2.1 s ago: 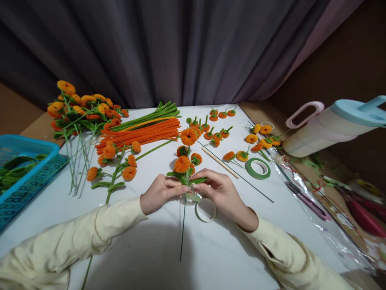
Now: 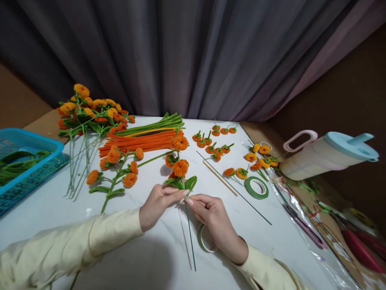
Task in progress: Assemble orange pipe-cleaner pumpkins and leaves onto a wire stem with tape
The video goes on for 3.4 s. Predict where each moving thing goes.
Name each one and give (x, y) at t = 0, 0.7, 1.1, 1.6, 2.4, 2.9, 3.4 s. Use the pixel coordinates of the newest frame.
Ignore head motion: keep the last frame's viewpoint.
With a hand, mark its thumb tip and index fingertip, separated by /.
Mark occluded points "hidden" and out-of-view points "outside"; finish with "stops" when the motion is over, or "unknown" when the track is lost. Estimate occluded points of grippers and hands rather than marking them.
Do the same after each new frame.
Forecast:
wire stem with orange pipe-cleaner pumpkins and leaves: (182, 177) (182, 180) (181, 177) (188, 182) (195, 175) (185, 178) (182, 186)
thin roll of green floral tape: (209, 238) (208, 233) (208, 230) (200, 247) (186, 229) (194, 218) (175, 250)
left hand: (188, 191)/(185, 205) (190, 194)/(189, 200) (190, 191)/(189, 197) (196, 205)/(190, 213) (193, 189)/(192, 210) (185, 187)/(183, 199) (197, 201)/(174, 212)
right hand: (186, 198)/(185, 207) (189, 204)/(187, 216) (191, 198)/(192, 213) (186, 212)/(189, 221) (188, 202)/(187, 217) (191, 201)/(188, 214) (186, 217)/(181, 226)

